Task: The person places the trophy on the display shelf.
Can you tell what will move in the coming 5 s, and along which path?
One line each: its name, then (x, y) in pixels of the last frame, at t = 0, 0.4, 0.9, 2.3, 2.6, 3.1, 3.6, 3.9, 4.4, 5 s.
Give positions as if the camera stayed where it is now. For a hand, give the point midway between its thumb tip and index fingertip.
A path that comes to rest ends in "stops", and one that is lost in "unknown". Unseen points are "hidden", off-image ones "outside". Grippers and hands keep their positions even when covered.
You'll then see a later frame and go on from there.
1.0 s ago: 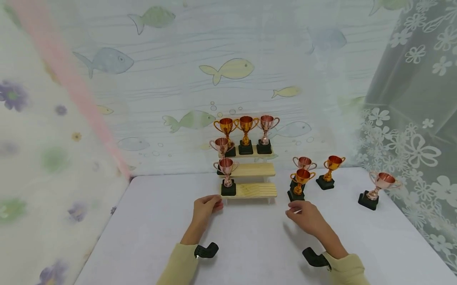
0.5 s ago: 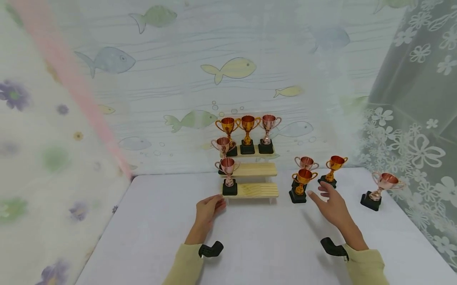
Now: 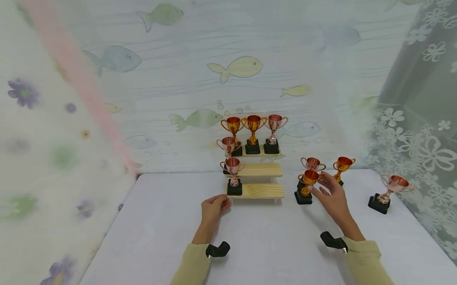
gold trophy with black base: (307, 187) (307, 186) (307, 188) (295, 179) (285, 169) (269, 159) (261, 157) (256, 156) (252, 155) (252, 156)
right hand: (313, 178) (310, 175) (309, 177) (294, 167) (285, 156) (268, 148) (258, 146) (254, 144) (249, 143) (260, 150)

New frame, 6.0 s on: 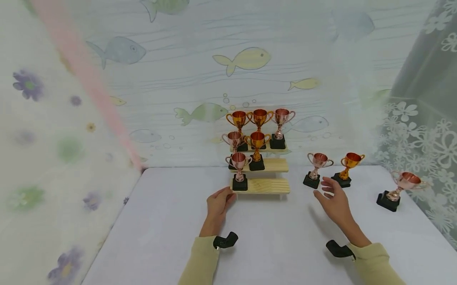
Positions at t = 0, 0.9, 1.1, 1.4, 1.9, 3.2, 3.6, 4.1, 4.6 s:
rose-pink trophy with black base: (316, 170) (315, 170) (316, 170) (315, 171) (310, 174) (281, 153) stops
right hand: (316, 183) (318, 162) (316, 161) (316, 161) (312, 163) (282, 142) (278, 140) (279, 140) (291, 156)

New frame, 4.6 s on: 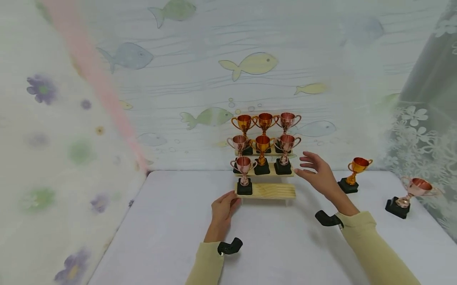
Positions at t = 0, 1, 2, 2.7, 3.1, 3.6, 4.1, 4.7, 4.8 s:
rose-pink trophy with black base: (408, 197) (408, 197) (407, 198) (392, 198) (360, 203) (330, 203) (306, 198) (278, 180) (274, 179)
right hand: (297, 160) (420, 211) (419, 185) (400, 185) (363, 189) (332, 191) (306, 187) (278, 169) (275, 168)

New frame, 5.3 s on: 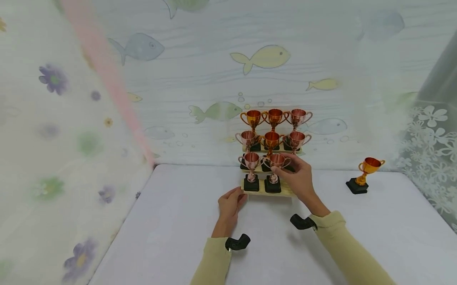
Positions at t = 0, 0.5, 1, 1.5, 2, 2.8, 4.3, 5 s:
gold trophy with black base: (364, 175) (364, 175) (364, 175) (364, 175) (364, 175) (363, 178) (305, 179) hidden
right hand: (274, 161) (274, 162) (293, 186) (345, 198) (376, 178) (365, 167) (308, 168) unknown

